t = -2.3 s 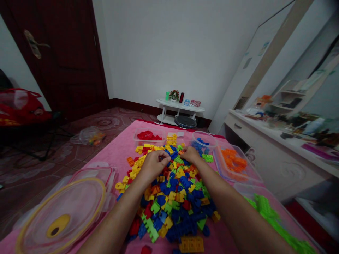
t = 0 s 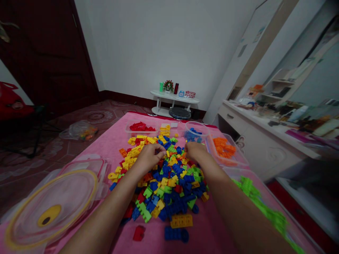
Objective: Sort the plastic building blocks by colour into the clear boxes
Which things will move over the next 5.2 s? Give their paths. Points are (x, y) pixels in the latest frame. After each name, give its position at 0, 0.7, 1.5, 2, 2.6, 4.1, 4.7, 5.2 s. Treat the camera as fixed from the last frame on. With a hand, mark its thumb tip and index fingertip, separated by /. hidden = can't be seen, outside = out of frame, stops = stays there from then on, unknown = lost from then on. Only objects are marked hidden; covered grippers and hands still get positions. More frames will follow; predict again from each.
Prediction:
orange rectangular block: hidden (194, 153) (182, 159) (171, 159) (182, 158) hidden hidden hidden
orange block: (123, 152) (123, 152) (144, 150) (165, 149) (177, 148) hidden hidden hidden
left hand: (165, 153)/(166, 154) (153, 148)/(155, 148) (136, 145)/(135, 140) (167, 145)/(169, 139) (146, 182)/(154, 174) (159, 143)/(160, 146) stops
right hand: (188, 157)/(186, 152) (194, 142)/(191, 143) (177, 147)/(177, 150) (175, 140)/(167, 144) (189, 139)/(178, 141) (220, 134)/(221, 135) (190, 149)/(185, 140) (194, 148)/(188, 143)

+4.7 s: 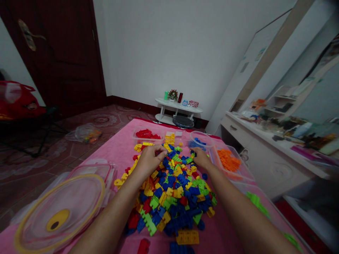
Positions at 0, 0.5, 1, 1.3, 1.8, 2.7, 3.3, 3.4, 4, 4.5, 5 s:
small blue block: hidden hidden hidden (196, 163) (205, 136) hidden hidden hidden hidden hidden hidden
blue block: hidden hidden hidden hidden hidden (176, 153) (180, 156) (185, 151) hidden hidden hidden
left hand: (166, 153)/(167, 155) (167, 153)/(167, 155) (167, 154)/(167, 156) (166, 153)/(166, 155) (164, 152)/(163, 155) (151, 141)/(149, 141) (166, 171)/(172, 165) (166, 169)/(171, 166) (168, 165)/(171, 162) (168, 158)/(169, 157) (170, 162)/(170, 159)
right hand: (195, 159)/(189, 149) (198, 158)/(193, 153) (199, 163)/(196, 160) (199, 167)/(194, 164) (204, 137)/(206, 131) (175, 158)/(174, 154) (179, 160)/(181, 158) (185, 152)/(187, 152) (205, 140)/(206, 139) (205, 162)/(201, 155) (203, 161)/(201, 158)

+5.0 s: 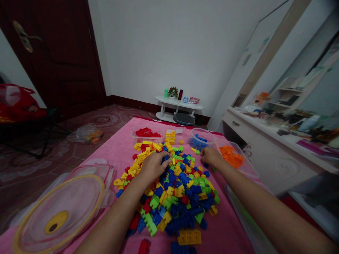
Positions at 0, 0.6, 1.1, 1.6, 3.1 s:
green block: hidden hidden (264, 176) (296, 216) hidden
right hand: (204, 158)/(202, 155) (199, 154)/(197, 151) (260, 179)/(258, 171) (300, 215)/(294, 210) (294, 230)/(287, 222)

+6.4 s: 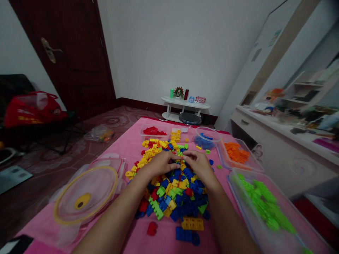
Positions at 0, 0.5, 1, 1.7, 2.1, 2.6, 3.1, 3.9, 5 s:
small yellow block: hidden hidden hidden hidden hidden (164, 156) (168, 149) (184, 126) hidden
left hand: (179, 168)/(183, 159) (154, 144)/(156, 140) (169, 180)/(164, 163) (174, 147)/(168, 141) (171, 159)/(173, 150) (164, 150)/(165, 145) (165, 149)/(166, 145) (165, 150)/(168, 149) (165, 151)/(168, 149)
right hand: (185, 156)/(183, 154) (127, 221)/(128, 200) (174, 172)/(176, 170) (185, 162)/(184, 162) (187, 164)/(185, 162) (181, 162)/(178, 161) (173, 154)/(171, 149) (180, 129)/(183, 128) (181, 147)/(178, 144)

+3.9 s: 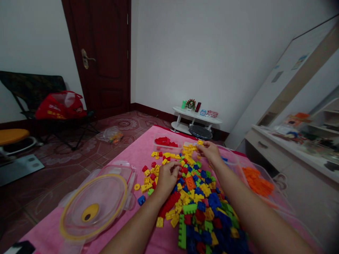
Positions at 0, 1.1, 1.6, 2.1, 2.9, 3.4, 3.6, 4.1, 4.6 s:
bunch of yellow blocks: hidden hidden hidden hidden hidden (169, 157) (168, 153) (176, 151) (185, 149)
left hand: (179, 167)/(182, 166) (179, 168)/(182, 167) (179, 168)/(183, 167) (178, 167)/(181, 165) (171, 159)/(172, 155) (171, 162)/(172, 155) (170, 159)/(170, 155) (178, 161)/(175, 158) (188, 149)/(185, 150)
right hand: (196, 145)/(199, 145) (194, 165)/(190, 160) (199, 157)/(196, 156) (207, 163)/(205, 161) (218, 175)/(216, 173) (214, 175)/(211, 173) (214, 174)/(211, 173) (211, 176)/(208, 174) (211, 175)/(207, 174)

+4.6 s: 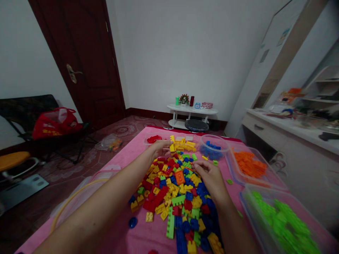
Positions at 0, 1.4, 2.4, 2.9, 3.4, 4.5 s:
yellow blocks: hidden hidden (157, 176) (162, 158) (181, 134) hidden
left hand: (174, 143)/(173, 145) (152, 178)/(155, 175) (156, 183)/(162, 173) (162, 160)/(164, 159) (184, 127)/(182, 127) (167, 165)/(170, 160)

